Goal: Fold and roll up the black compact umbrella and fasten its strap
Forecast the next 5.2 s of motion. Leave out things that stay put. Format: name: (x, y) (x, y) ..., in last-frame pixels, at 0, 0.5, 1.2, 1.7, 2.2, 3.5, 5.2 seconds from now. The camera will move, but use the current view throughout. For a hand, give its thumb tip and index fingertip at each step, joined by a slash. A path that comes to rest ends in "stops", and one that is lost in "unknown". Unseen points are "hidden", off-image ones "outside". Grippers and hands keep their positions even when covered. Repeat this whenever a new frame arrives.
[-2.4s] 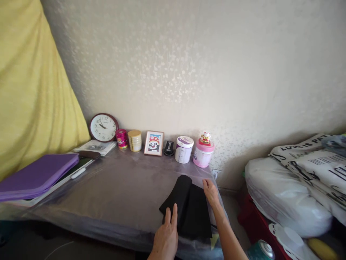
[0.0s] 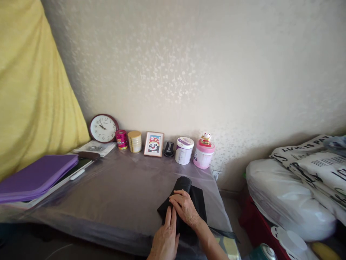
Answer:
left hand: (172, 235)/(174, 209) (169, 236)/(174, 208) (170, 235)/(174, 208) (171, 235)/(174, 208) (170, 235)/(170, 208) (169, 234)/(169, 209) (172, 226)/(170, 226)
right hand: (172, 200)/(168, 202) (182, 179)/(178, 179) (200, 201)/(199, 203) (183, 190)/(183, 189) (175, 192)/(174, 192) (174, 187)/(170, 191) unknown

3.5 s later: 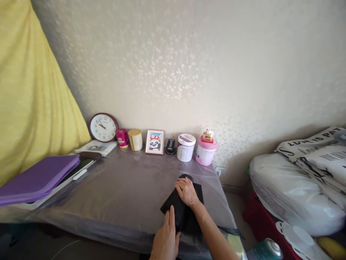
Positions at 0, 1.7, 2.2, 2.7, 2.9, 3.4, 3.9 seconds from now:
left hand: (173, 232)/(172, 207) (175, 225)/(173, 225) (179, 224)/(175, 214) (179, 229)/(170, 206) (180, 230)/(170, 206) (178, 229)/(170, 206) (177, 231)/(171, 207)

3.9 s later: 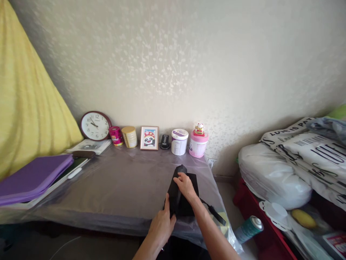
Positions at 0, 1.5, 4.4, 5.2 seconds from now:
right hand: (176, 178)/(176, 175) (179, 178)/(182, 171) (179, 178)/(184, 173) (182, 179)/(185, 175)

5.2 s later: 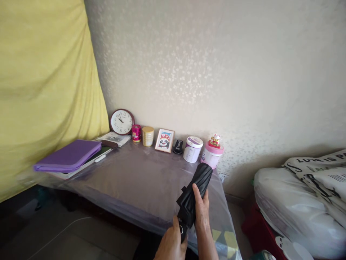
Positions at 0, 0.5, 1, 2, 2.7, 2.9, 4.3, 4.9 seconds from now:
black compact umbrella: (194, 196) (193, 198) (192, 201) (192, 204) (191, 205) (189, 203) (182, 201) (181, 203)
left hand: (189, 239)/(182, 217) (185, 241)/(178, 212) (188, 243)/(183, 210) (191, 243)/(190, 215) (183, 239)/(178, 201) (186, 217)/(174, 197) (175, 217)/(181, 198) (173, 221)/(177, 200)
right hand: (195, 186)/(197, 183) (193, 186)/(194, 186) (192, 188)/(193, 187) (198, 188)/(189, 193) (192, 190)/(192, 189) (193, 190)/(192, 188) (188, 197)/(187, 197) (184, 187)/(182, 187)

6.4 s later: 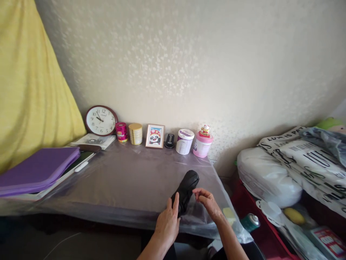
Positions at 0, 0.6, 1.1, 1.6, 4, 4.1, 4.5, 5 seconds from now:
black compact umbrella: (183, 194) (185, 192) (182, 190) (176, 188) (180, 184) (180, 185) (185, 187) (191, 194)
left hand: (174, 218)/(178, 194) (175, 216)/(177, 192) (177, 209)/(171, 192) (164, 216)/(167, 190) (178, 209)/(177, 202) (177, 208)/(175, 200) (175, 209)/(172, 197) (176, 215)/(175, 196)
right hand: (198, 199)/(193, 193) (194, 194)/(193, 195) (201, 191)/(198, 190) (205, 189)/(203, 187) unknown

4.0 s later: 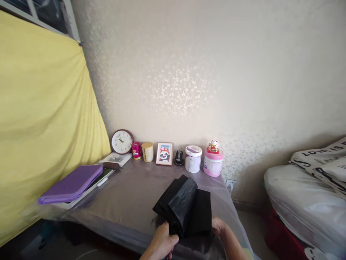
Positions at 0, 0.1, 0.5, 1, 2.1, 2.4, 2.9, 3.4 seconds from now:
black compact umbrella: (182, 207) (182, 208) (188, 211) (195, 220) (195, 216) stops
left hand: (178, 237)/(178, 228) (177, 236)/(178, 226) (176, 238)/(175, 221) (176, 245)/(177, 221) (178, 247)/(179, 220) (178, 250)/(180, 222) (183, 248)/(189, 218) (181, 242)/(189, 221)

